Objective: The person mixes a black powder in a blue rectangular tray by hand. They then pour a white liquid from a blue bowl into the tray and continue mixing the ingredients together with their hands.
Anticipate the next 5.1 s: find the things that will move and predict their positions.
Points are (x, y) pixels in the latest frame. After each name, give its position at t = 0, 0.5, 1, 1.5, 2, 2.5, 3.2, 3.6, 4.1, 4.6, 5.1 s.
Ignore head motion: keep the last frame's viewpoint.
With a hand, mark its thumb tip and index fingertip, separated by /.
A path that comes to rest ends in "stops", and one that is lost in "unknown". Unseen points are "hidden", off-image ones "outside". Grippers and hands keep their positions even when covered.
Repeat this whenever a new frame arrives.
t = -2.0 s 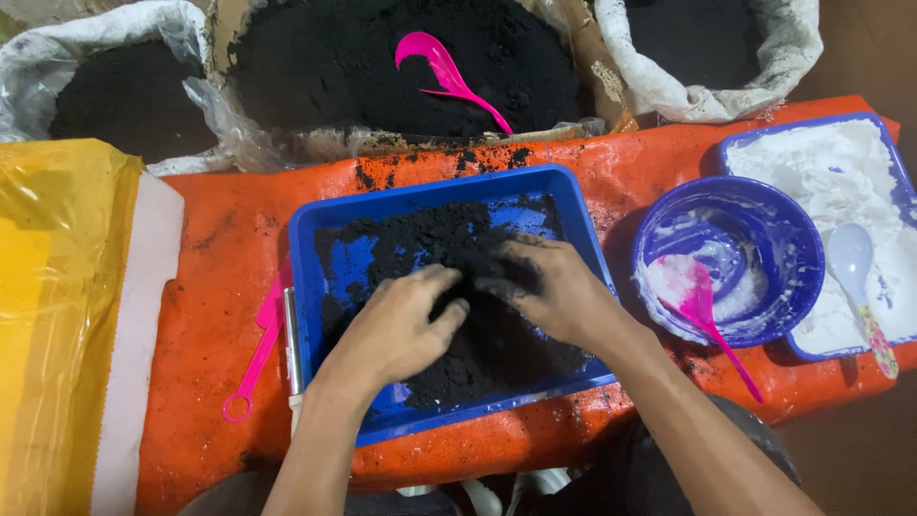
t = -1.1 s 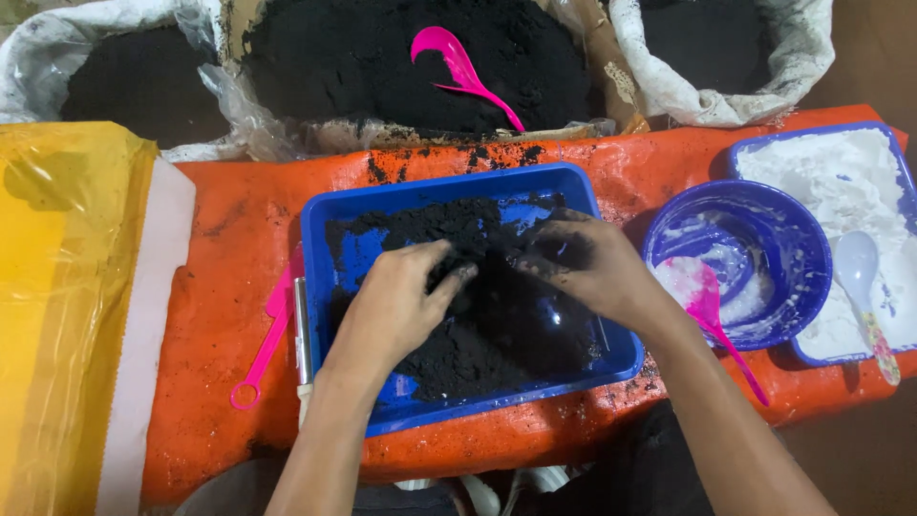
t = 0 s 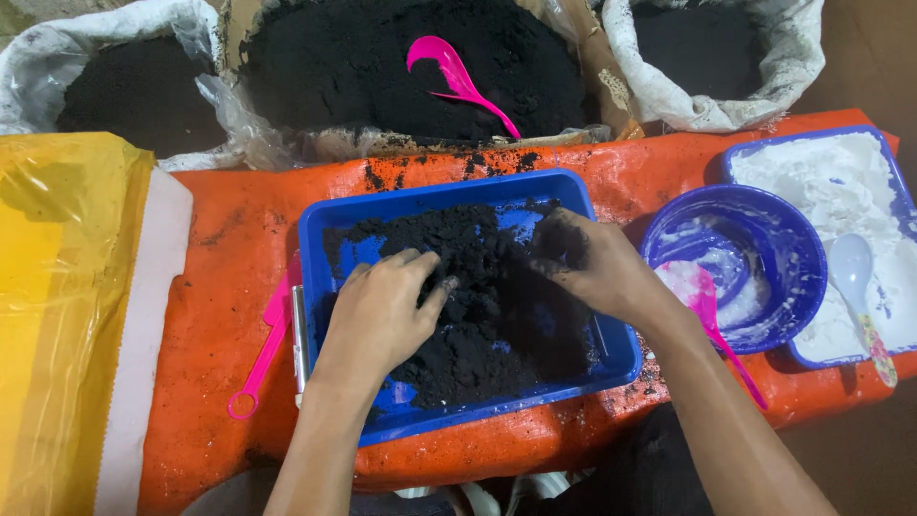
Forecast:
left hand: (440, 292)/(441, 261) (440, 292)/(437, 255) (436, 294)/(436, 253) (434, 296)/(434, 254) (437, 297)/(437, 259) (476, 287)/(487, 266) (465, 308)/(483, 292) (430, 277)/(433, 281) (430, 281)/(436, 268) (434, 279)/(422, 237) (418, 292)/(414, 254)
right hand: (533, 267)/(533, 242) (546, 264)/(539, 260) (548, 267)/(540, 256) (547, 268)/(545, 273) (540, 277)/(541, 272) (504, 313)/(492, 299) (496, 343)/(479, 332) (535, 270)/(526, 254) (566, 328)/(561, 292) (472, 391)/(487, 332) (454, 365)/(451, 352)

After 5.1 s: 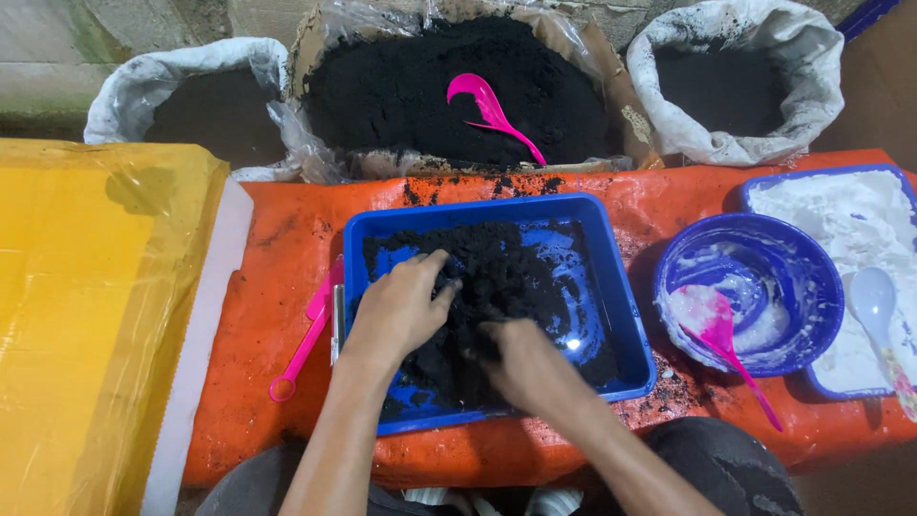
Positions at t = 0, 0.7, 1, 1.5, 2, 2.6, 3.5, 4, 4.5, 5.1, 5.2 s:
left hand: (449, 292)/(446, 260) (472, 279)/(477, 262) (483, 287)/(484, 290) (475, 297)/(474, 264) (475, 286)/(473, 271) (471, 290)/(470, 261) (489, 303)/(484, 262) (474, 254)/(473, 267) (483, 291)/(462, 297) (451, 313)/(443, 273) (448, 316)/(440, 277)
right hand: (477, 363)/(474, 352) (530, 297)/(529, 304) (530, 283)/(534, 288) (536, 299)/(535, 290) (551, 293)/(550, 291) (556, 284)/(553, 274) (495, 301)/(490, 265) (506, 281)/(506, 246) (516, 299)/(500, 278) (570, 284)/(560, 279) (568, 298)/(571, 289)

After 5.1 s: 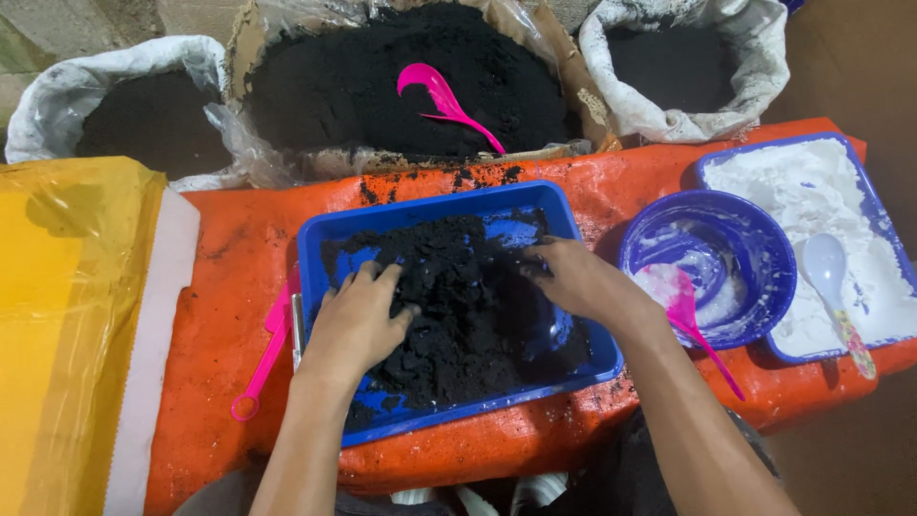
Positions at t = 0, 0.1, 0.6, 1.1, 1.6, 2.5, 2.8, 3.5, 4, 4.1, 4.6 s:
black powder mixture: (450, 312) (449, 312) (412, 312) (421, 309) (428, 319) (432, 335) (434, 332) (427, 311) (432, 326) (434, 329) (444, 334)
left hand: (409, 314)/(400, 273) (407, 317)/(398, 278) (383, 282)/(371, 254) (375, 278)/(363, 257) (383, 286)/(361, 256) (412, 276)/(394, 242) (408, 266)/(399, 248) (417, 320)/(414, 319) (396, 309)/(391, 282) (397, 303)/(393, 277) (412, 315)/(413, 290)
right hand: (528, 274)/(519, 269) (527, 288)/(531, 278) (400, 370)/(384, 299) (390, 315)/(392, 283) (449, 308)/(443, 271) (396, 315)/(388, 271) (396, 324)/(396, 290) (388, 298)/(388, 281) (422, 299)/(417, 262) (446, 315)/(444, 290) (476, 316)/(469, 267)

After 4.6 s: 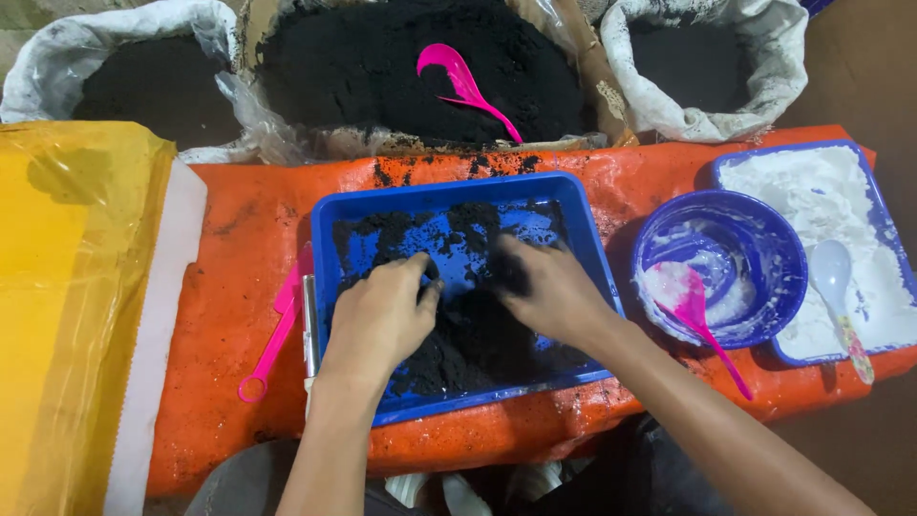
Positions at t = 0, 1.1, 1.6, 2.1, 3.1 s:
black powder mixture: (461, 315) (449, 298) (455, 301) (433, 298) (443, 290)
left hand: (433, 294)/(431, 269) (433, 287)/(427, 270) (420, 276)/(419, 257) (396, 266)/(388, 246) (406, 260)/(403, 248)
right hand: (494, 299)/(488, 250) (430, 258)/(426, 255) (489, 305)/(481, 248) (418, 308)/(435, 307) (410, 260)/(423, 267)

